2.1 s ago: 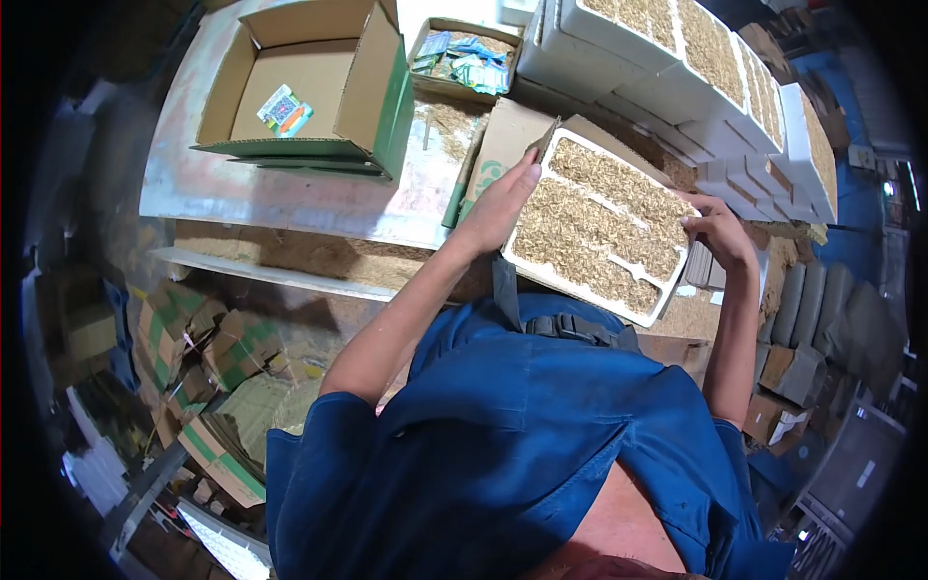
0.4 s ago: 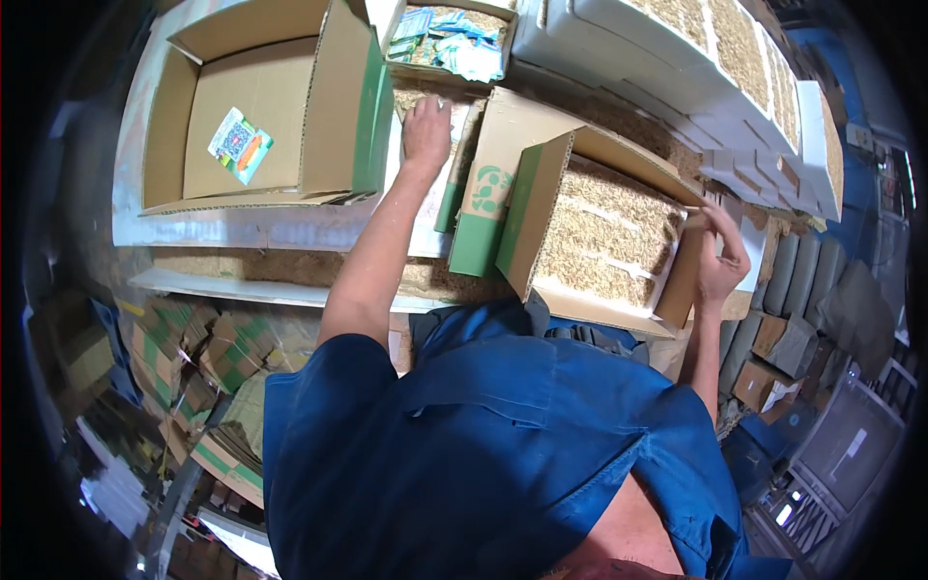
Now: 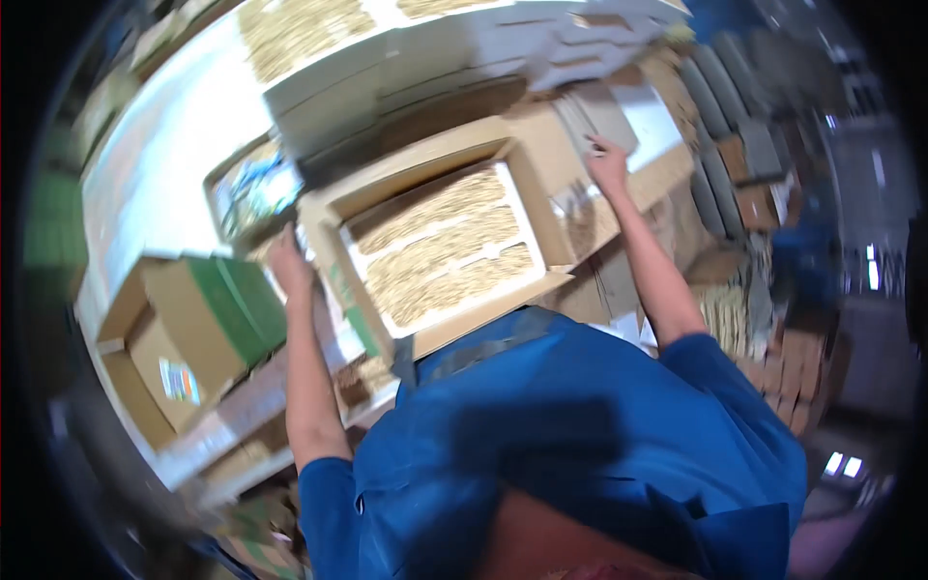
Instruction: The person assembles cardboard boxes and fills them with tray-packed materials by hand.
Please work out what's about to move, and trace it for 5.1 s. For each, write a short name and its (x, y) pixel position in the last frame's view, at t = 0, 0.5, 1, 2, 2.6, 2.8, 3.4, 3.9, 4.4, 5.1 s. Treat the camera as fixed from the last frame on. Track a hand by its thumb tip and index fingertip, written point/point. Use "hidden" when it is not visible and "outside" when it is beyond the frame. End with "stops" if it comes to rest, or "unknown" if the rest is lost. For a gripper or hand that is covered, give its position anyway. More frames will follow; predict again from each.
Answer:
green and brown cardboard box: (435, 239) (412, 258) (446, 246) (446, 246) (436, 245) (429, 246) (439, 227) (353, 192) (322, 153) (315, 229)
cardboard liner sheet: (558, 145) (547, 149) (584, 103) (453, 280) (344, 325) stops
colorful printed card: hidden hidden hidden (335, 273) (446, 256) stops
left hand: (295, 244)/(293, 227) (282, 249)/(284, 247) (282, 252)/(282, 250) (326, 288)/(313, 266) (319, 281)/(299, 257) (408, 296)/(353, 260) (407, 284)/(354, 252) (168, 418)/(140, 404) (387, 407)/(391, 389) (349, 349)/(335, 328)
right hand: (587, 153)/(589, 138) (529, 195)/(554, 164) (620, 132)/(614, 126) (486, 190)/(477, 161) (546, 197)/(528, 176) (474, 237)/(486, 173) (493, 188)/(481, 187) (385, 82)/(369, 77) (339, 61)/(331, 79) (360, 126)/(351, 146)

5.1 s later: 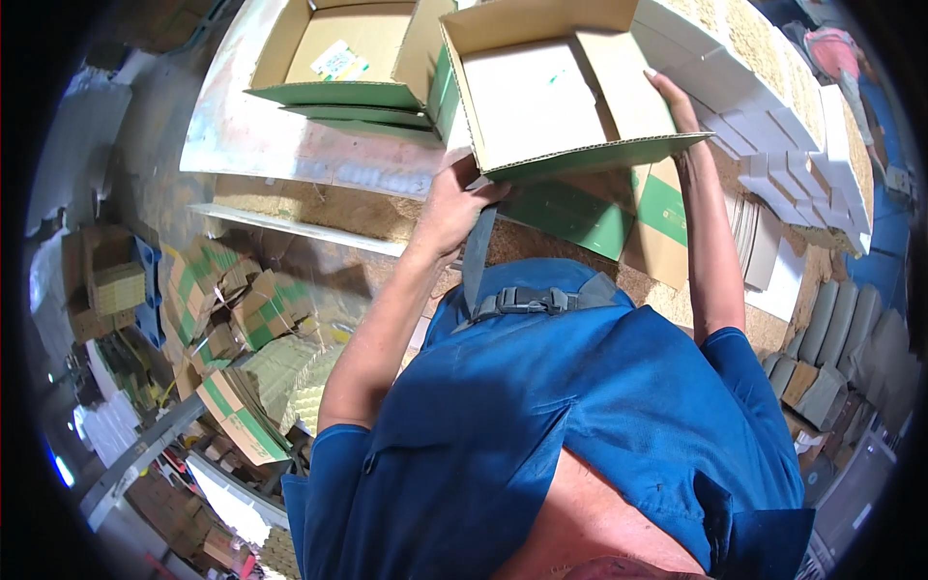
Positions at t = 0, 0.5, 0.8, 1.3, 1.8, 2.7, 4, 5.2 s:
green and brown cardboard box: (558, 94) (591, 136) (585, 138) (587, 140) (585, 148) (573, 146) (349, 22) (354, 30)
left hand: (503, 184)/(506, 162) (505, 212)/(506, 176) (494, 203)/(506, 187) (491, 210)/(504, 177) (410, 206)/(417, 139) (512, 179)/(506, 165) (265, 48)/(280, 52) (283, 40)/(292, 44)
right hand: (646, 74)/(622, 79) (658, 149)/(641, 140) (635, 142)/(651, 110) (558, 225)/(556, 212) (549, 233)/(555, 222) (637, 162)/(639, 131) outside (410, 6)/(452, 38)

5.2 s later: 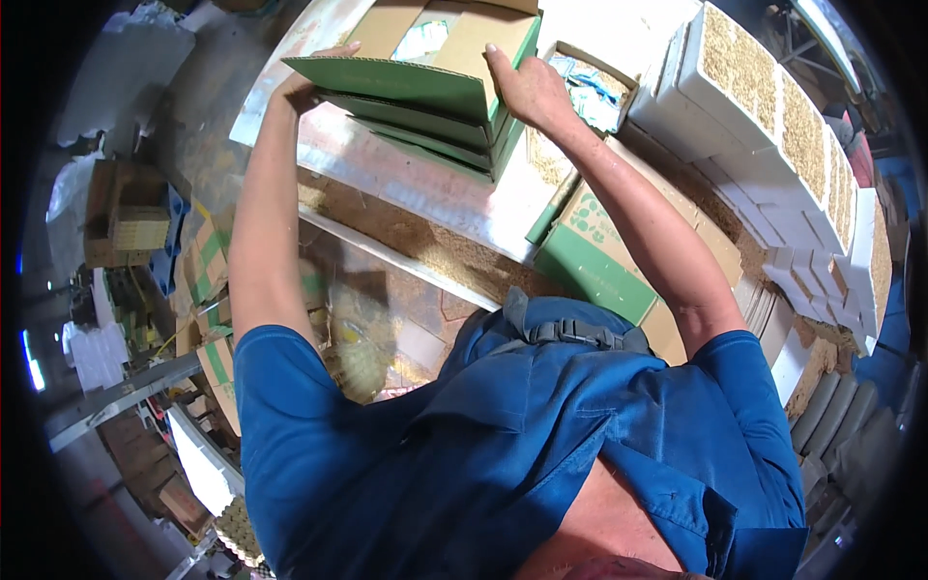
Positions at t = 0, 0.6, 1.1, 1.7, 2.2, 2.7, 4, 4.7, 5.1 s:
green and brown cardboard box: (428, 61) (423, 36) stops
green and brown cardboard box: (631, 254) (631, 254) (631, 254) (631, 254) (631, 254) (638, 253) (719, 297) (709, 263) (694, 255)
left hand: (354, 49)/(362, 54) (512, 302)/(523, 281) (497, 386)/(483, 370) (501, 416)/(500, 390) (505, 416)/(529, 370) (556, 231)/(537, 201) (643, 260)/(637, 251) (671, 205)/(679, 171) (636, 323)/(662, 254)
right hand: (486, 49)/(518, 87) (556, 330)/(529, 307) (540, 330)/(526, 321) (558, 378)/(528, 380) (604, 340)/(579, 326) (697, 297)/(714, 284) (786, 327)/(805, 308) (757, 293)/(776, 249) (731, 245)/(746, 231)

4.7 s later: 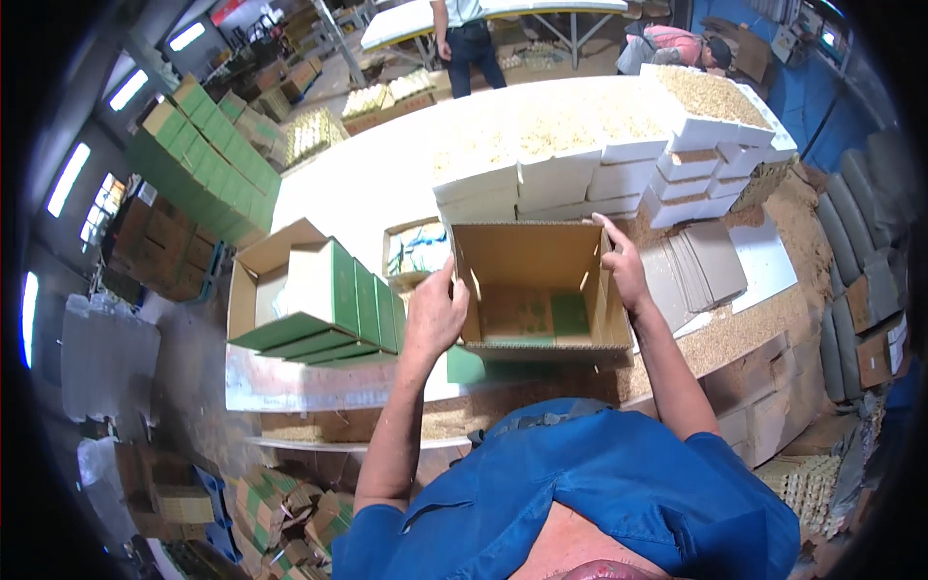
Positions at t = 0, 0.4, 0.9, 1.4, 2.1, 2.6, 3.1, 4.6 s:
green and brown cardboard box: (534, 286) (532, 289) (529, 289) (530, 304) (523, 320) (534, 316) (532, 305) (529, 308)
white foam tray of husks: (626, 116) (626, 116) (626, 116) (626, 116) (626, 116) (626, 116) (626, 116) (652, 179)
left hand: (460, 282)/(456, 257) (510, 369)/(506, 311) (503, 309)/(446, 263) (497, 309)/(469, 267) (411, 271)/(444, 289) (448, 280)/(473, 291) (480, 301)/(469, 285) (470, 313)/(464, 294)
right hand: (602, 259)/(591, 217) (562, 253)/(572, 230) (579, 214)/(572, 194) (617, 313)/(613, 272) (599, 326)/(611, 257) (598, 304)/(586, 267) (547, 239)/(562, 236) (688, 201)/(676, 196)

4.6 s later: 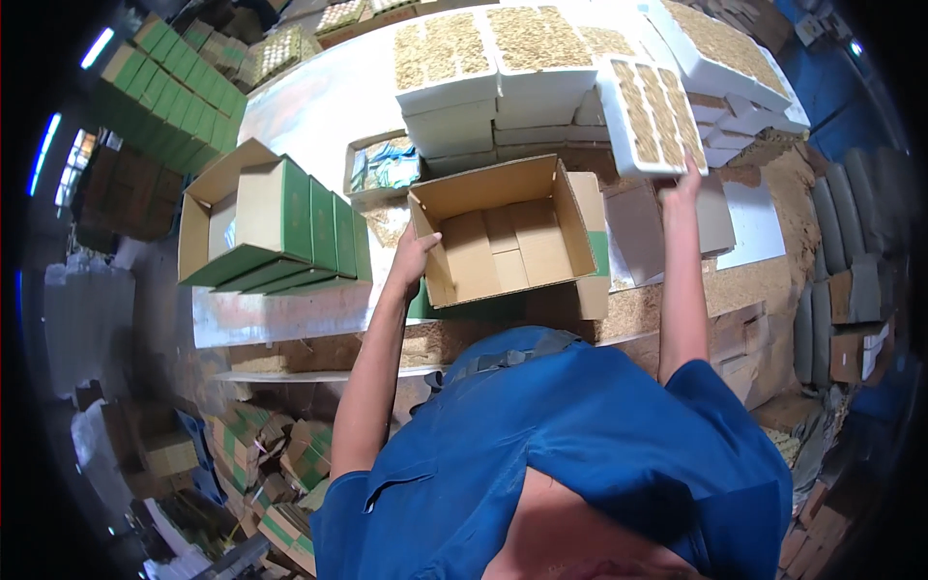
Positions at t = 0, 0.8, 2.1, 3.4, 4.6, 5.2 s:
white foam tray of husks: (652, 116) (524, 210) (527, 243) (522, 240) hidden hidden
cardboard liner sheet: (638, 232) (638, 232) (638, 232) (673, 205) (498, 238) (483, 240)
left hand: (435, 236)/(431, 215) (432, 198)/(449, 198) (501, 288)/(505, 221) (499, 270)/(507, 222) (399, 190)/(399, 179) (391, 183)/(396, 181)
right hand: (688, 147)/(676, 139) (595, 163)/(585, 165) (636, 244)/(641, 218) (698, 229)/(702, 226) (593, 218)/(580, 200) (516, 283)/(512, 260)

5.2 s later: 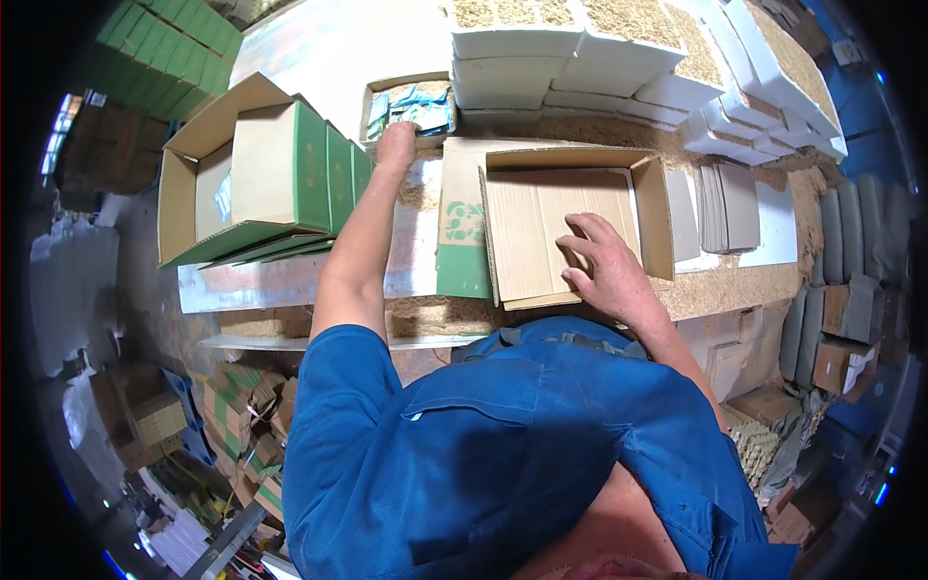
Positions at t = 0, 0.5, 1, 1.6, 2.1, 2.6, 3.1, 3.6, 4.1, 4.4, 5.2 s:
colorful printed card: hidden hidden (435, 103) (560, 185) (587, 220) (608, 228) (555, 240) stops
colorful printed card: hidden hidden (425, 104) (508, 174) (517, 182) (498, 167) (503, 168) (541, 221) (378, 109) (358, 107) hidden
left hand: (410, 134)/(415, 132) (409, 124)/(407, 122) (418, 117)/(405, 118) (511, 200)/(498, 199) (508, 199)/(501, 186) (487, 191)/(489, 183) (493, 189)/(495, 183) (532, 220)/(536, 214) (396, 117)/(388, 114) (392, 131)/(379, 112) (524, 234)/(475, 189)
right hand: (570, 272)/(568, 246) (563, 274)/(562, 219) (564, 273)/(566, 228) (556, 191)/(557, 192) (570, 209)/(588, 210) (607, 201)/(640, 216) (612, 225)/(596, 208) (563, 194)/(550, 175) (618, 220)/(609, 207) (694, 220)/(691, 203) (597, 219)/(609, 193)

